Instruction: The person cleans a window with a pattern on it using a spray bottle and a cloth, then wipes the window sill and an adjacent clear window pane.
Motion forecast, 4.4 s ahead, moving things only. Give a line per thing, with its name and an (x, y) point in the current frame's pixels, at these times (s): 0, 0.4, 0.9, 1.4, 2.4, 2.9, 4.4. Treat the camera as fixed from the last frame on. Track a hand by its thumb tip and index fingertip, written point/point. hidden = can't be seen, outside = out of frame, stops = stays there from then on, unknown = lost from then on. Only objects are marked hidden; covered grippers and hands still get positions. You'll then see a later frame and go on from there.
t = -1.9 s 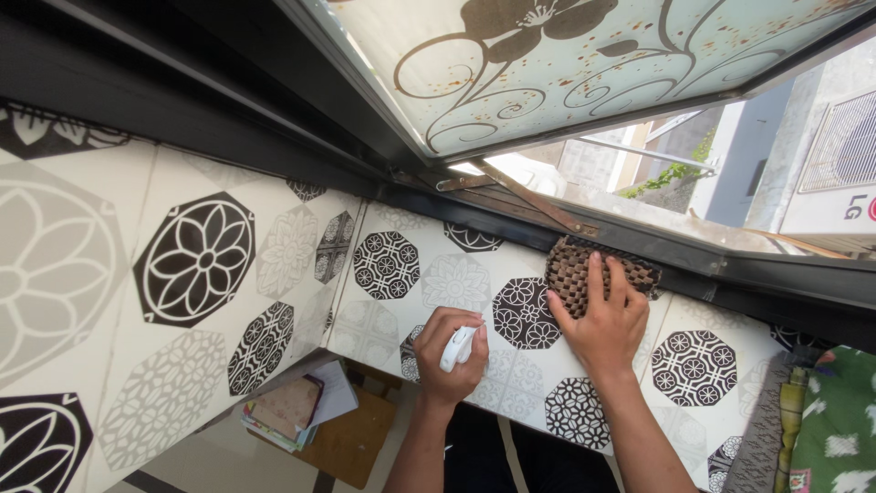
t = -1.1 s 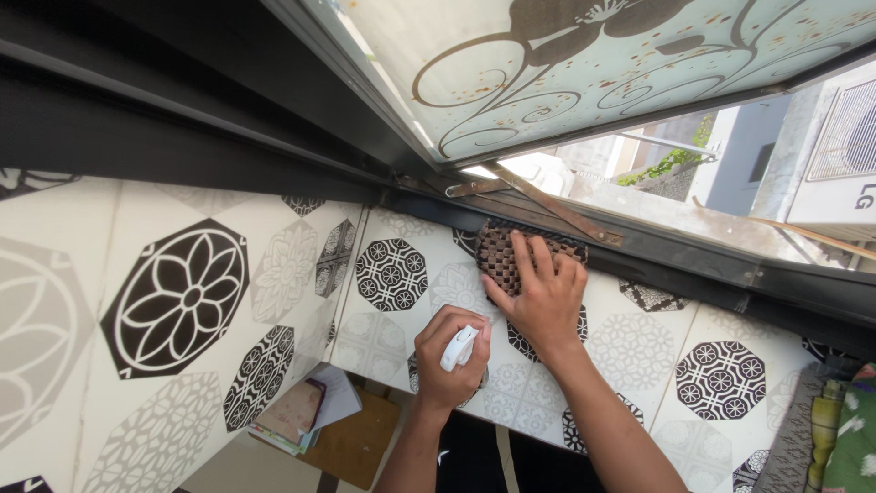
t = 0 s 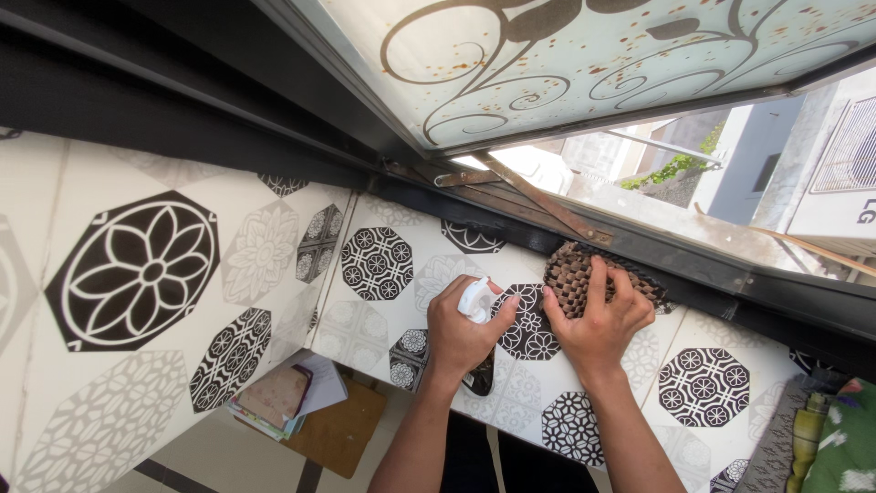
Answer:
spray bottle with white trigger head: (476, 312) (488, 318) (484, 314) (474, 317) (461, 323) (436, 325) (358, 360)
brown knobbly cleaning cloth: (598, 279) (596, 280) (597, 282) (599, 282) (601, 281) (567, 270) (408, 232)
left hand: (513, 297)/(497, 298) (524, 300)/(509, 304) (512, 296)/(506, 299) (499, 295)/(494, 302) (489, 295)/(479, 310) (463, 304)/(451, 312) (378, 345)/(367, 325)
right hand: (545, 290)/(593, 261) (544, 292)/(594, 262) (546, 293)/(595, 263) (547, 292)/(597, 264) (552, 291)/(599, 263) (519, 290)/(553, 253) (384, 258)/(376, 205)

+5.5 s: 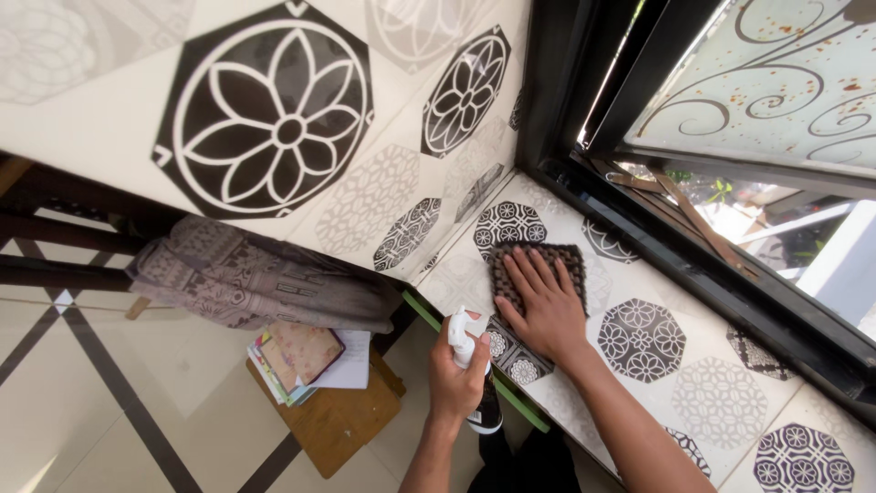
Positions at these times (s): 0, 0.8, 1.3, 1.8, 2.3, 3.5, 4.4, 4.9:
spray bottle with white trigger head: (467, 349) (478, 358) (526, 375) (651, 420) (671, 491) hidden hidden hidden
brown knobbly cleaning cloth: (538, 279) (555, 300) (570, 287) (756, 388) (741, 422) hidden hidden hidden
left hand: (486, 338)/(479, 322) (496, 346)/(490, 324) (539, 363)/(534, 336) (672, 410)/(670, 378) (692, 471)/(685, 433) unknown
right hand: (500, 302)/(510, 256) (512, 314)/(532, 270) (527, 297)/(549, 254) (698, 371)/(742, 342) (668, 422)/(735, 381) unknown

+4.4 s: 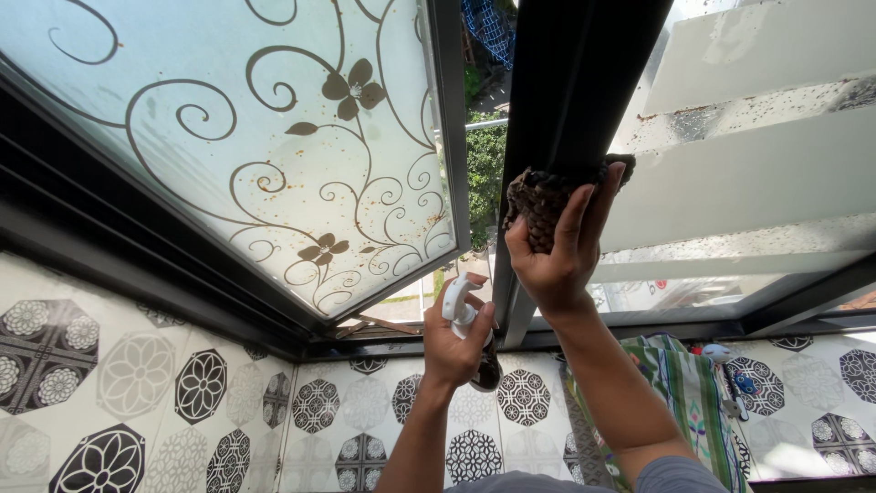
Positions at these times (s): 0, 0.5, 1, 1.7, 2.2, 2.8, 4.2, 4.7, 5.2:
spray bottle with white trigger head: (467, 320) (435, 280) (447, 263) (464, 257) (456, 262) (442, 265) (457, 242) (460, 237) (451, 224)
brown knobbly cleaning cloth: (552, 203) (504, 262) (517, 257) (525, 268) (523, 269) (518, 263) (565, 199) (634, 141) (562, 206)
left hand: (493, 307)/(485, 280) (459, 273)/(462, 264) (480, 269)/(472, 259) (495, 258)/(488, 251) (486, 261)/(487, 263) (470, 262)/(476, 241) (491, 237)/(507, 209) (500, 230)/(517, 200) (481, 210)/(503, 179)
right hand: (528, 218)/(589, 186) (488, 270)/(528, 249) (497, 261)/(544, 247) (504, 267)/(546, 260) (507, 269)/(552, 260) (508, 262)/(547, 253) (536, 203)/(603, 174) (599, 137)/(737, 63) (543, 203)/(620, 165)

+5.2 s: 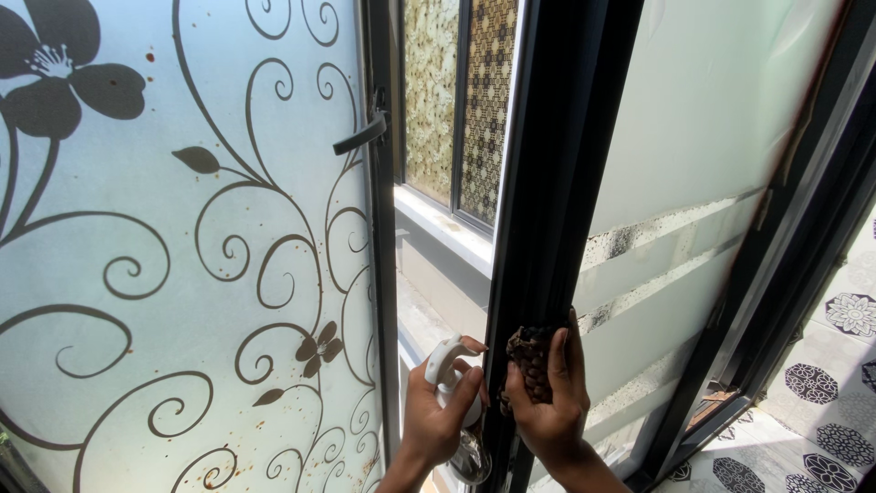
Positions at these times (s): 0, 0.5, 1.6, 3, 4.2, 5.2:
spray bottle with white trigger head: (453, 390) (453, 386) (458, 350) (456, 236) (435, 463) outside
brown knobbly cleaning cloth: (534, 363) (551, 267) (532, 169) (526, 173) (526, 374) (525, 449)
left hand: (479, 372)/(486, 351) (478, 367)/(486, 348) (481, 333)/(482, 319) (466, 191)/(478, 178) (449, 427)/(462, 406) (468, 486)/(474, 465)
right hand: (517, 367)/(564, 326) (531, 277)/(586, 224) (516, 183)/(571, 101) (511, 197)/(561, 109) (503, 385)/(550, 348) (508, 446)/(549, 426)

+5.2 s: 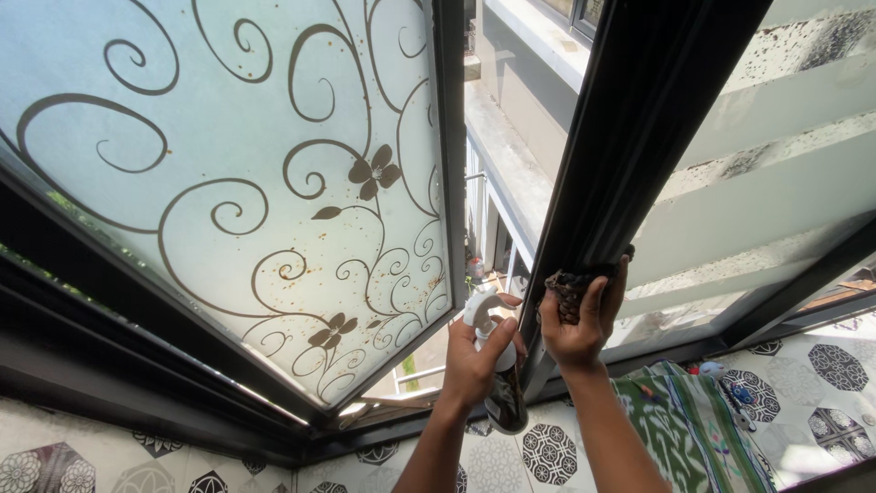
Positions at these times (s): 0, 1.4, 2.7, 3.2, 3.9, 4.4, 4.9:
spray bottle with white trigger head: (495, 351) (501, 358) (510, 376) (507, 376) (511, 381) (509, 385) (494, 382)
brown knobbly cleaning cloth: (575, 290) (584, 292) (565, 289) (572, 274) (580, 231) (550, 291) (575, 259)
left hand: (512, 321)/(518, 302) (514, 334)/(524, 320) (534, 360)/(539, 337) (534, 364)/(535, 340) (537, 368)/(539, 348) (525, 366)/(529, 342) (503, 361)/(508, 339)
right hand: (555, 286)/(606, 271) (562, 289)/(615, 277) (541, 283)/(593, 264) (544, 276)/(609, 260) (562, 232)/(623, 211) (532, 289)/(573, 277) (558, 260)/(603, 248)

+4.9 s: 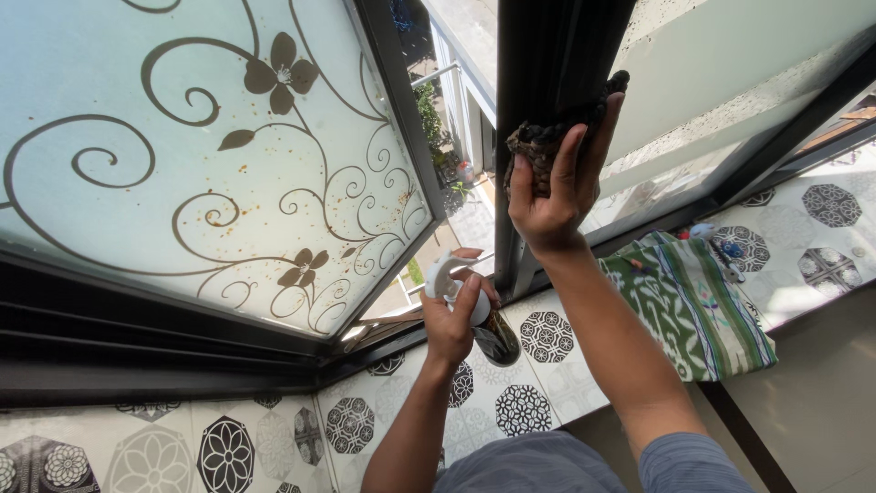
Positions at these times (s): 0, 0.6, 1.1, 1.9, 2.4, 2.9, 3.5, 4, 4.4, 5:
spray bottle with white trigger head: (469, 303) (480, 311) (480, 311) (485, 343) (502, 354) (488, 316) (482, 317) (484, 322) (479, 323) (474, 339)
brown knobbly cleaning cloth: (547, 149) (537, 232) (547, 224) (531, 250) (535, 261) (517, 279) (517, 295) (517, 282) (511, 294) (511, 292)
left hand: (477, 279)/(480, 254) (492, 286)/(495, 267) (486, 285)/(489, 268) (501, 330)/(493, 311) (517, 341)/(509, 324) (502, 308)/(496, 291) (495, 308)/(492, 294) (496, 314)/(491, 299) (491, 315)/(486, 300) (487, 334)/(482, 319)
right hand: (528, 154)/(580, 129) (517, 231)/(557, 218) (527, 223)/(569, 213) (512, 253)/(545, 241) (518, 257)/(548, 253) (512, 276)/(529, 266) (509, 293)/(525, 291) (510, 280)/(526, 284) (504, 289)/(519, 289) (506, 297)/(519, 289)

